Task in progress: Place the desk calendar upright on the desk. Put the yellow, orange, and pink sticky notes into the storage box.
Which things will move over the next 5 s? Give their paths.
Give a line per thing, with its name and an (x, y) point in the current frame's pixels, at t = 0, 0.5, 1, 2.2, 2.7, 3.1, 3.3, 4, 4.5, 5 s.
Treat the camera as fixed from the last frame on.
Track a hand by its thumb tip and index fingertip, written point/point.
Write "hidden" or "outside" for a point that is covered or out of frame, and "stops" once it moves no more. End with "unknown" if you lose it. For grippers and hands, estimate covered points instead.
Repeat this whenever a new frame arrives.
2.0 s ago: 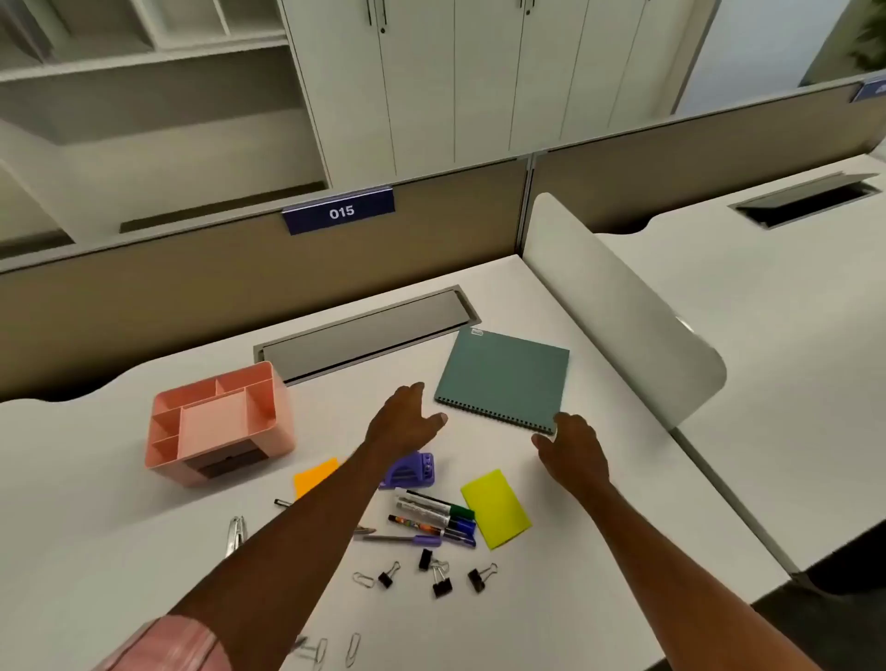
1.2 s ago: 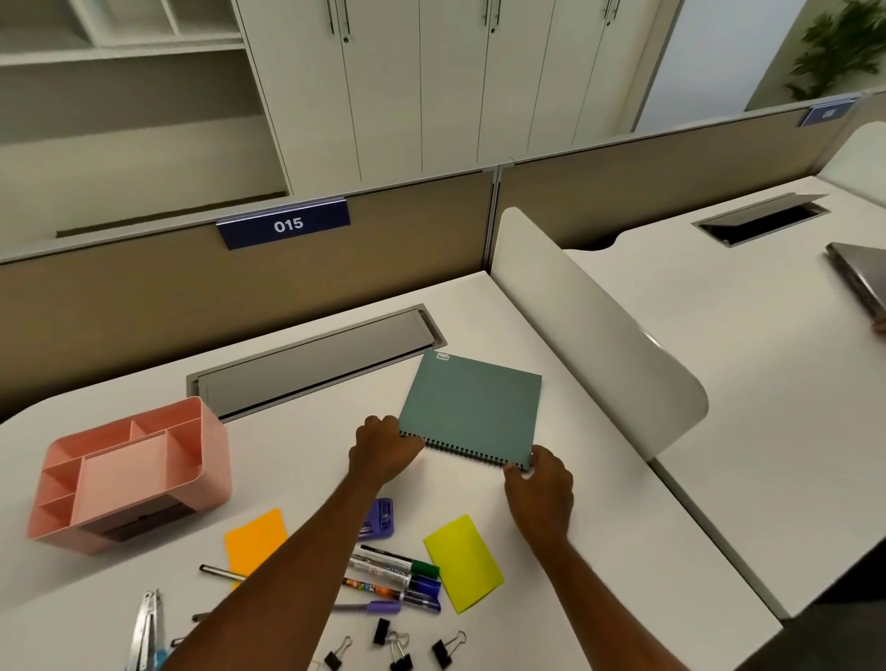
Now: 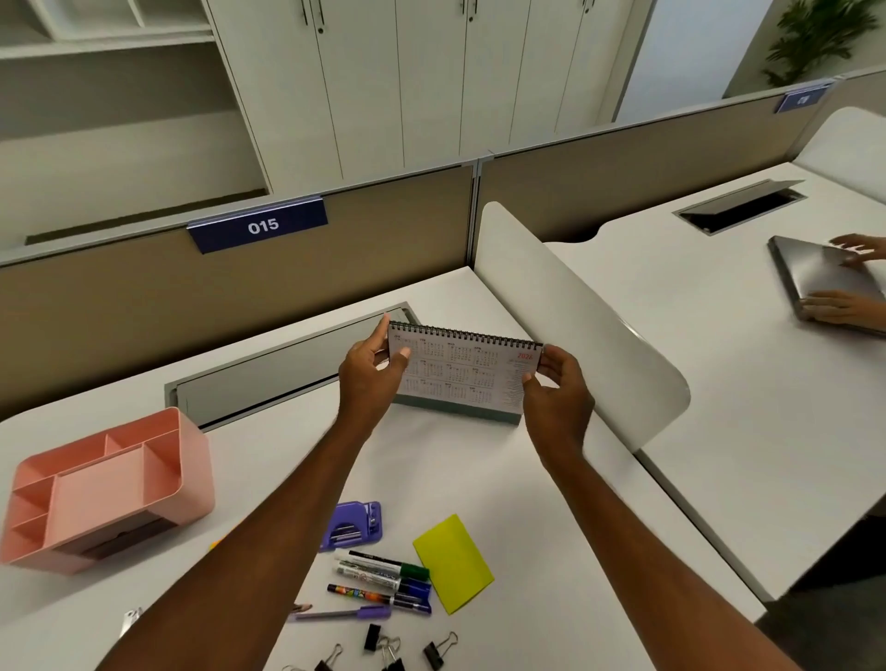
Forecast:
yellow sticky notes: (453, 563) (453, 563) (453, 563) (453, 563) (454, 557) (458, 558) (460, 538) (206, 444) (90, 424) (133, 425)
left hand: (404, 349)/(381, 315) (418, 403)/(405, 365) (400, 429)/(406, 370) (421, 496)/(405, 448) (446, 575)/(421, 536) (443, 539)/(436, 527) (436, 528)/(428, 526) (176, 470)/(157, 449) (41, 422)/(42, 415) (85, 424)/(82, 419)
right hand: (529, 378)/(544, 351) (498, 418)/(520, 395) (494, 428)/(513, 395) (481, 479)/(510, 435) (445, 605)/(474, 573) (447, 612)/(474, 574) (459, 581)/(482, 557) (257, 441)/(245, 431) (122, 392)/(107, 390) (160, 405)/(146, 409)

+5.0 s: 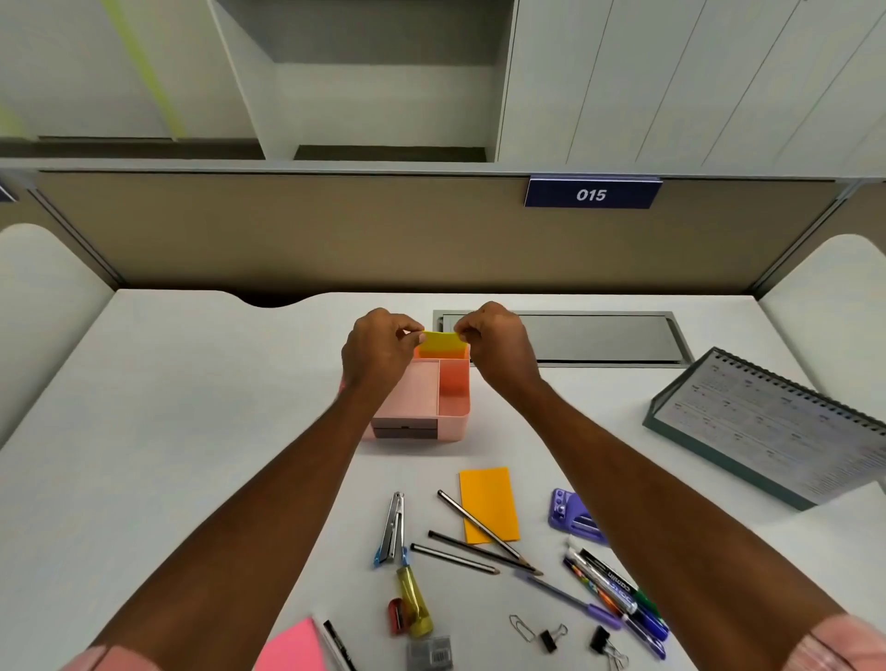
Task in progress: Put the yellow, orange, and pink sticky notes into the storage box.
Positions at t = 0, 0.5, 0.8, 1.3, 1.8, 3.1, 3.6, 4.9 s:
orange sticky notes: (489, 505) (489, 505) (489, 505) (489, 505) (495, 501) (471, 389) (450, 353) (439, 349)
left hand: (420, 329)/(415, 323) (414, 333)/(404, 334) (417, 328)/(404, 323) (487, 430)/(484, 418) (491, 501)/(484, 460) (458, 407)/(430, 397) (425, 344)/(420, 335) (394, 344)/(390, 327)
right hand: (473, 335)/(460, 333) (462, 339)/(459, 340) (470, 343)/(469, 337) (488, 416)/(490, 400) (500, 519)/(515, 502) (509, 409)/(505, 391) (477, 342)/(472, 333) (474, 348)/(476, 341)

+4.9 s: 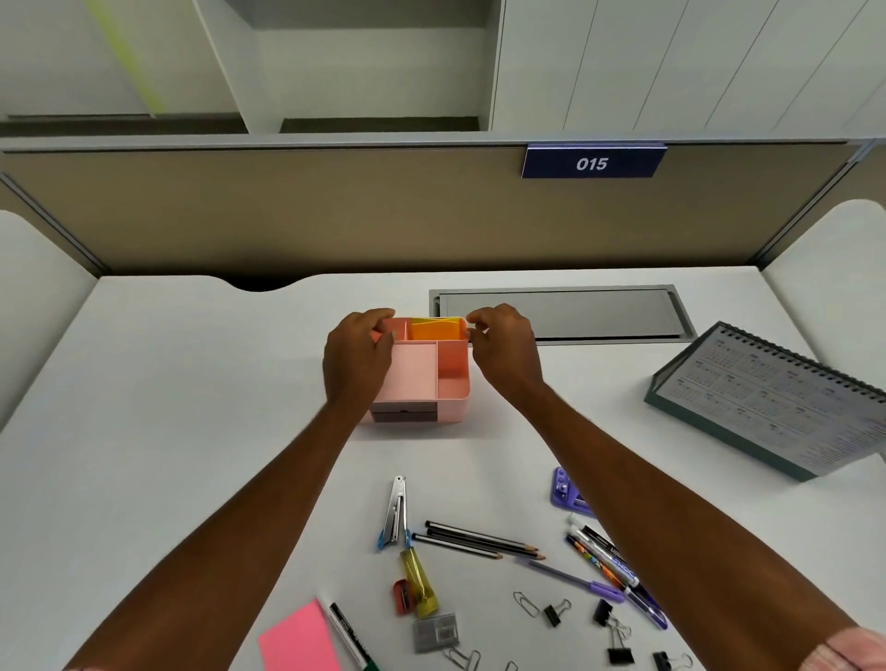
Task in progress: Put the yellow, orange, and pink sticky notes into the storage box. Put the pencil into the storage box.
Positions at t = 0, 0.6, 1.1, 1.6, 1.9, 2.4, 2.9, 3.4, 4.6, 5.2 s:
pink sticky notes: (299, 642) (299, 642) (303, 659) (349, 599) (409, 492) (433, 329) (439, 327) (437, 332) stops
black and silver striped pencil: (483, 535) (483, 535) (483, 535) (483, 535) (483, 535) (483, 535) (483, 535) (483, 535) (509, 553) (508, 554)
left hand: (389, 327)/(384, 309) (333, 548)/(305, 514) outside/(286, 630) (346, 586)/(333, 574) (393, 487)/(393, 455) (409, 319)/(411, 307) (414, 311)/(418, 302) (420, 317)/(414, 305) (494, 519)/(496, 507) (501, 536)/(506, 530)
right hand: (472, 329)/(474, 321) (482, 400)/(480, 392) (461, 510)/(456, 497) (385, 593)/(390, 522) (430, 477)/(423, 463) (466, 319)/(460, 308) (460, 316)/(454, 313) (456, 328)/(460, 317) (513, 556)/(508, 533) (528, 570)/(523, 555)

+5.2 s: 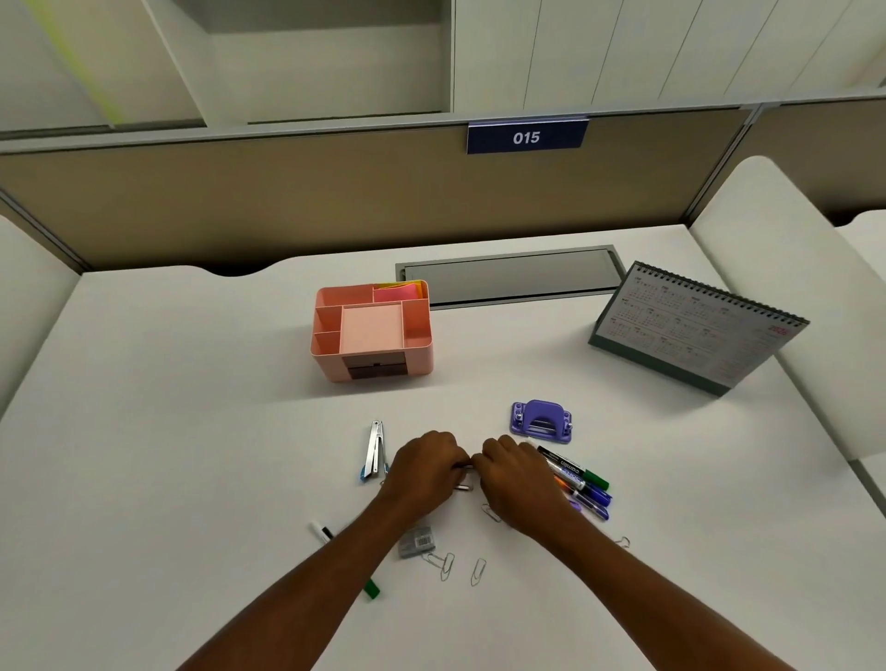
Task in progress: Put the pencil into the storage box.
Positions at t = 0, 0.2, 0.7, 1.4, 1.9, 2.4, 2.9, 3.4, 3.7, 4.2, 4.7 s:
black and silver striped pencil: (469, 465) (473, 447) (399, 352) (304, 330) (313, 332) (310, 326) stops
dark pencil: (443, 465) (443, 465) (443, 465) (443, 465) (439, 467) (436, 474) (424, 445) (428, 424) (404, 396) (310, 346) (297, 322)
short striped pencil: (462, 487) (462, 487) (462, 487) (462, 487) (462, 487) (462, 487) (462, 487) (462, 487) (462, 487) (425, 488) (429, 488)
left hand: (465, 456)/(471, 454) (465, 448)/(469, 440) (396, 365)/(389, 345) (295, 312)/(284, 305) (305, 319)/(296, 314) (308, 329)/(290, 318) (382, 389)/(386, 373) (437, 438)/(438, 418) (408, 409)/(410, 369) (295, 325)/(293, 323) (279, 303)/(272, 302)
right hand: (492, 485)/(486, 473) (489, 451)/(475, 438) (408, 352)/(405, 329) (423, 418)/(416, 412) (468, 455)/(464, 442) (481, 497)/(478, 483) (455, 453)/(460, 453) (435, 426)/(433, 420) (434, 407)/(434, 391) (436, 493)/(439, 484) (454, 499)/(448, 497)

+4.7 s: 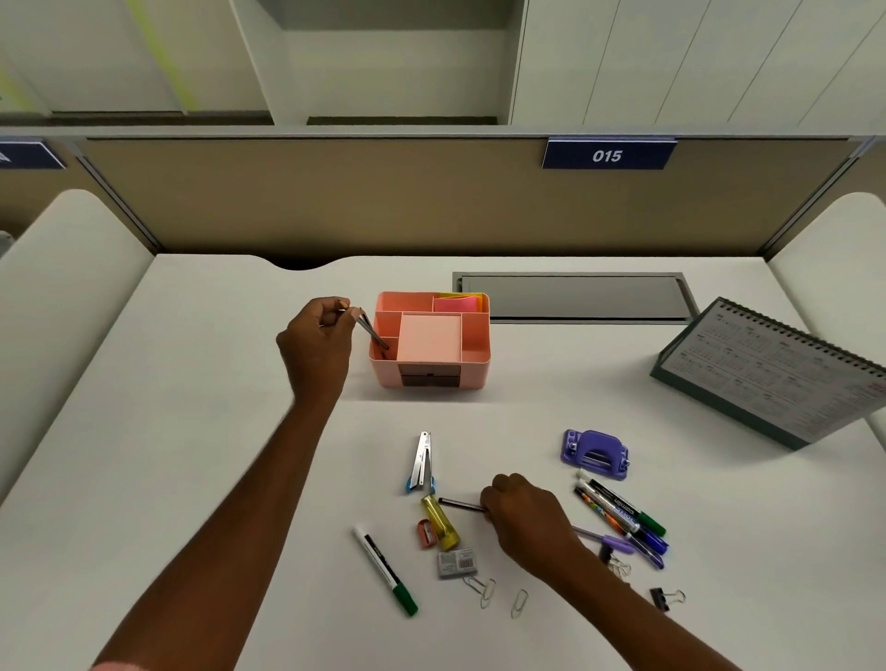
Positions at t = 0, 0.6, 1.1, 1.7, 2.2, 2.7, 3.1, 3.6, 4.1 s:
short striped pencil: (471, 506) (478, 496) (476, 447) (467, 421) (456, 395) (354, 318) (366, 334) (372, 338) (375, 345)
left hand: (350, 306)/(342, 305) (363, 327)/(356, 325) (369, 337)/(351, 328) (466, 426)/(472, 399) (459, 408)/(453, 387) (351, 312)/(345, 316) (368, 330)/(360, 338) (378, 337)/(364, 342) (390, 352)/(366, 351)
right hand: (499, 523)/(494, 520) (496, 495)/(492, 496) (486, 462)/(487, 457) (474, 420)/(476, 416) (464, 401)/(468, 390) (493, 441)/(489, 438) (497, 449)/(492, 447) (488, 466)/(484, 466) (498, 479)/(495, 477)

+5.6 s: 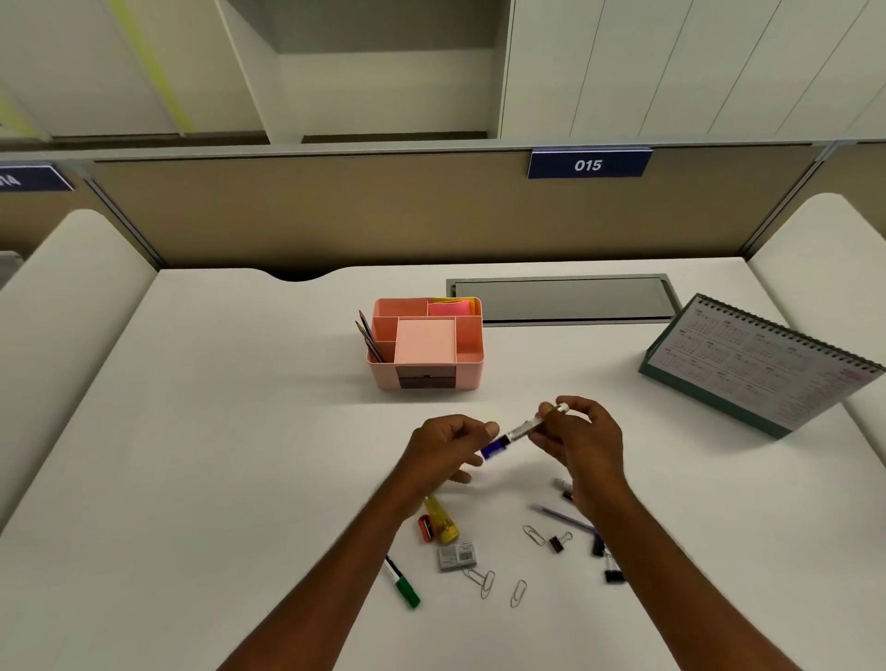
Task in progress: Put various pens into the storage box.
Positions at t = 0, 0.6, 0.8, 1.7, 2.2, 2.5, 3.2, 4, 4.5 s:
white marker with blue cap: (521, 432) (450, 364) (400, 312) (373, 294) (383, 315) stops
white marker with green cap: (561, 484) (561, 484) (561, 484) (579, 429) (587, 418) (592, 415) (610, 375) (439, 331) (375, 305)
left hand: (493, 424)/(491, 432) (428, 358)/(424, 355) (384, 304)/(378, 304) (357, 280)/(348, 285) (373, 308)/(365, 313) (374, 309)/(364, 303) (520, 436)/(517, 423) (397, 338)/(396, 328) (361, 292)/(357, 283)
right hand: (546, 407)/(557, 400) (569, 449)/(570, 445) (590, 485)/(586, 478) (578, 494)/(583, 495) (579, 486)/(583, 489) (578, 485)/(583, 487) (566, 444)/(566, 428) (556, 462)/(557, 448) (550, 488)/(543, 475)

